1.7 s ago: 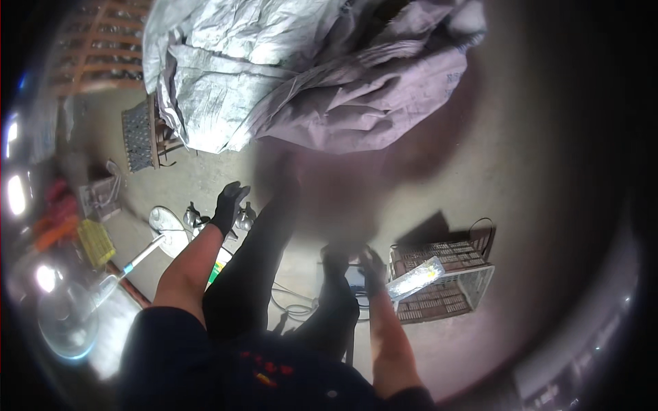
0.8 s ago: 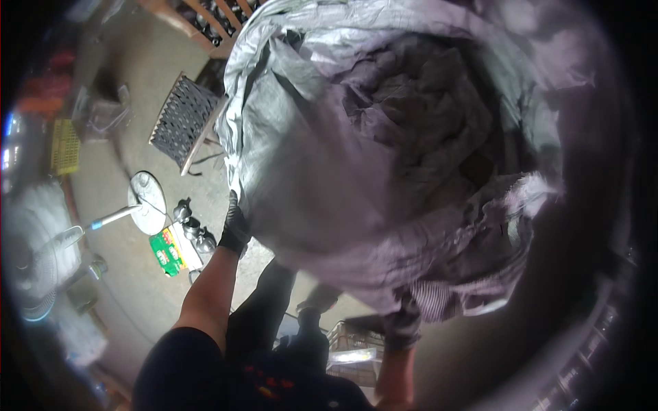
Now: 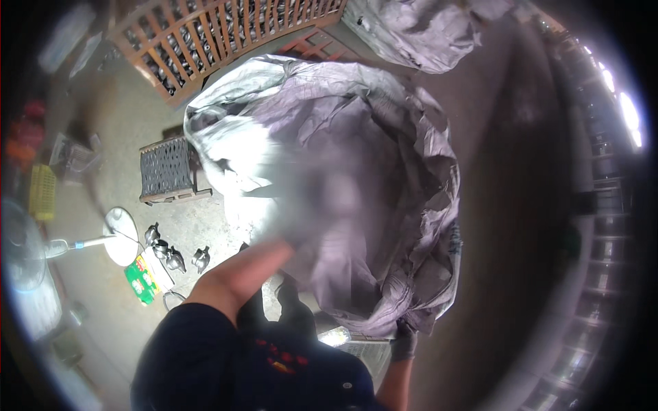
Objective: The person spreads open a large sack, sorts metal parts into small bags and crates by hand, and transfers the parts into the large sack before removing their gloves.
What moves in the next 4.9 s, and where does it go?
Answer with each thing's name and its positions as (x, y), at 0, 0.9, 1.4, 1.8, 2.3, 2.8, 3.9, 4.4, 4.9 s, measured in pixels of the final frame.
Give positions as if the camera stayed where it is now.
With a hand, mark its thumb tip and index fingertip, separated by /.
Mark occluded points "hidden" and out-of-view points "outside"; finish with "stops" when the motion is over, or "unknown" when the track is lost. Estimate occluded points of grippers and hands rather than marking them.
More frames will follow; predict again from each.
large white woven sack: (334, 190) (331, 208) (308, 196) (327, 179) (363, 181) (445, 204) (387, 149) (362, 164) (312, 181)
left hand: (345, 212)/(328, 192) (346, 288)/(347, 280) (305, 285)/(311, 279) (235, 213)/(245, 217) (247, 186)/(255, 185) (180, 123)/(171, 91) (353, 243)/(340, 195) (405, 277)/(396, 246) (296, 272)/(281, 264)
right hand: (398, 323)/(401, 316) (348, 262)/(350, 273) (333, 269)/(334, 271) (333, 283)/(337, 279) (359, 274)/(358, 275) (478, 114)/(475, 113) (385, 208)/(362, 201) (375, 231)/(372, 219) (404, 196)/(396, 188)

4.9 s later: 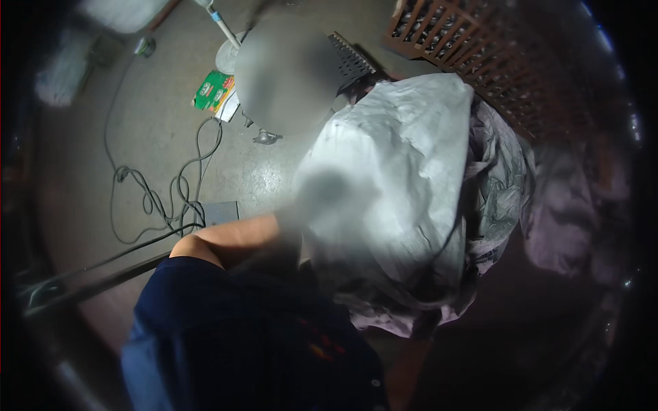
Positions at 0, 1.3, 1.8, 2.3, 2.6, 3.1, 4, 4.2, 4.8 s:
large white woven sack: (406, 200) (426, 179) (444, 184) (421, 193) (408, 175) (412, 153) (423, 148) stops
left hand: (349, 207)/(350, 194) (360, 193)/(366, 194) (378, 169)/(379, 162) (344, 189)/(329, 180) (337, 185)/(331, 179) (268, 176)/(268, 171) (304, 139)/(308, 141) (307, 139)/(308, 141) (313, 144)/(314, 145)
right hand: (416, 293)/(419, 284) (374, 217)/(381, 203) (435, 232)/(443, 219) (414, 235)/(426, 229) (397, 215)/(404, 210) (334, 167)/(334, 154) (371, 107)/(371, 109) (368, 109)/(371, 110) (368, 108)/(375, 103)

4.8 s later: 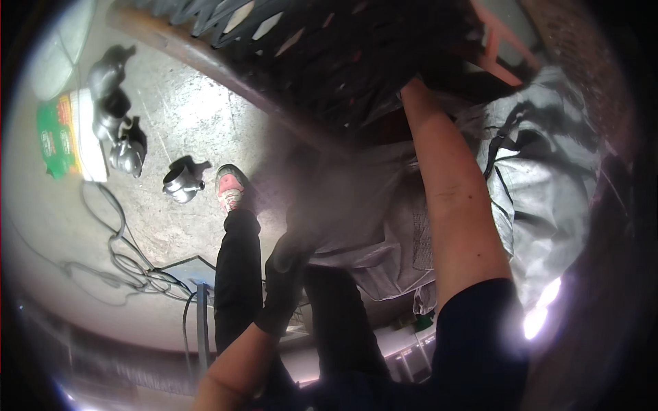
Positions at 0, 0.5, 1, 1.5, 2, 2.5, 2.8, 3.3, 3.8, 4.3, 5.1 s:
gray metal pipe casting: (182, 181) (182, 181) (182, 181) (182, 181) (182, 181) (182, 181) (178, 180) (178, 164) (167, 173) (156, 185) (130, 213)
gray metal pipe casting: hidden hidden (322, 88) (311, 101) (167, 150) (169, 146) (176, 138) (194, 114) (215, 113) (215, 113) (236, 105)
left hand: (306, 251)/(301, 230) (319, 246)/(314, 227) (324, 242)/(317, 225) (313, 246)/(306, 228) (295, 251)/(287, 231) (228, 234)/(226, 219) (185, 170)/(178, 186) (192, 185)/(178, 172) (187, 179)/(182, 172) (190, 186)/(168, 176) (133, 160)/(117, 152)
right hand: (380, 45)/(392, 31) (389, 75)/(396, 57) (324, 74)/(332, 61) (319, 105)/(327, 85) (188, 158)/(177, 152) (198, 166)/(181, 157) (202, 151)/(184, 141) (210, 125)/(198, 118) (209, 165)/(201, 134) (208, 187)/(197, 164) (243, 109)/(240, 81)

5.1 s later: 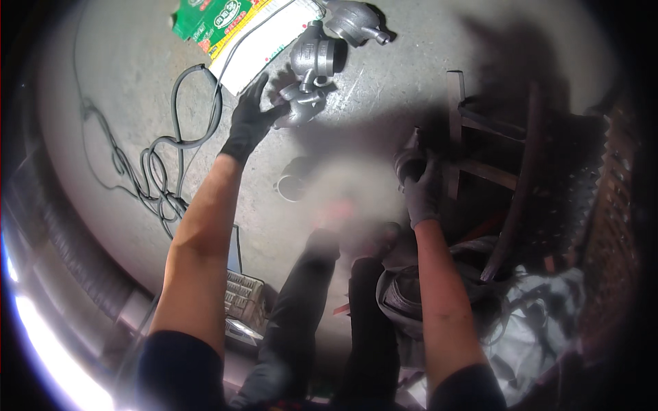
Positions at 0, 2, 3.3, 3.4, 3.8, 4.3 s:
gray metal pipe casting: (410, 162) (424, 164) stops
gray metal pipe casting: (300, 104) (373, 143) hidden hidden hidden hidden
gray metal pipe casting: (317, 57) (317, 57) (339, 106) (344, 106) (347, 115) (381, 154)
left hand: (283, 109)/(271, 83) (372, 164)/(371, 158) (360, 119)/(349, 95) (372, 121)/(353, 93) (342, 128)/(331, 104) (339, 40)/(339, 35)
right hand: (412, 171)/(429, 150) (496, 181)/(492, 159) (496, 182)/(491, 159) (497, 183)/(492, 159) (494, 183)/(490, 156) (483, 183)/(480, 161)

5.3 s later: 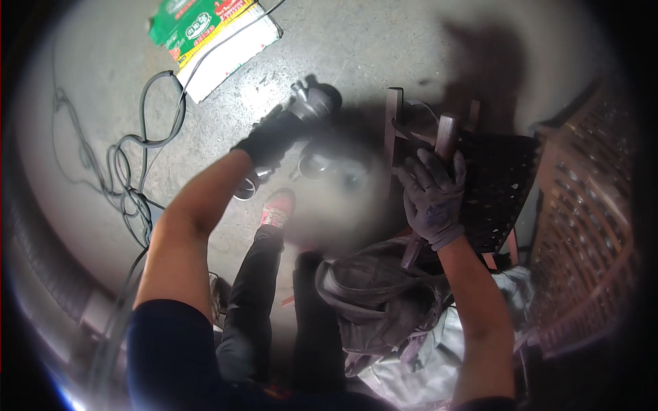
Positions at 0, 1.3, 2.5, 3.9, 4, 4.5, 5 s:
gray metal pipe casting: (354, 177) (343, 164) (422, 355) (548, 211) (566, 191) hidden hidden
gray metal pipe casting: (313, 103) (186, 199) (130, 254) hidden hidden hidden hidden
left hand: (292, 138)/(310, 127) (172, 196)/(178, 194) (127, 261)/(121, 249) (109, 50)/(124, 32) outside unknown
right hand: (409, 192)/(407, 169) (318, 190)/(317, 164) (396, 360)/(399, 355) (545, 196)/(541, 189) (562, 179)/(559, 173) unknown

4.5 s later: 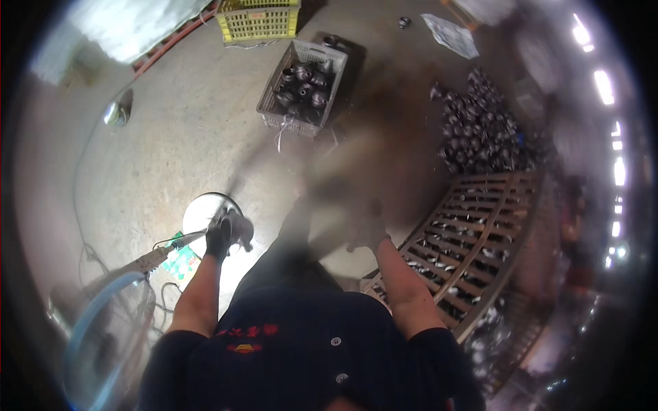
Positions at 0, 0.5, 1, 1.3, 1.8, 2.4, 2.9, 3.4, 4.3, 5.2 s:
gray metal pipe casting: (218, 333) (218, 333) (218, 333) (218, 333) (218, 333) (218, 333) (218, 333) (218, 333) (242, 337) (248, 330)
gray metal pipe casting: (368, 226) (340, 116) (315, 98) hidden hidden hidden hidden hidden hidden hidden
gray metal pipe casting: (236, 228) (299, 122) (280, 98) hidden hidden hidden hidden hidden hidden hidden
left hand: (228, 225)/(229, 222) (298, 124)/(293, 126) (277, 104)/(275, 103) (298, 213)/(293, 213) (331, 266)/(326, 267) (334, 327)/(333, 328) (306, 330)/(311, 326) (283, 316)/(294, 332) (285, 317)/(294, 331) (242, 339)/(234, 329)
right hand: (354, 224)/(353, 218) (327, 121)/(325, 120) (305, 110)/(302, 111) (354, 137)/(355, 140) (337, 160)/(334, 161) (289, 266)/(287, 265) (224, 296)/(225, 292) (226, 322)/(220, 322) (237, 330)/(239, 331) (250, 321)/(250, 323)

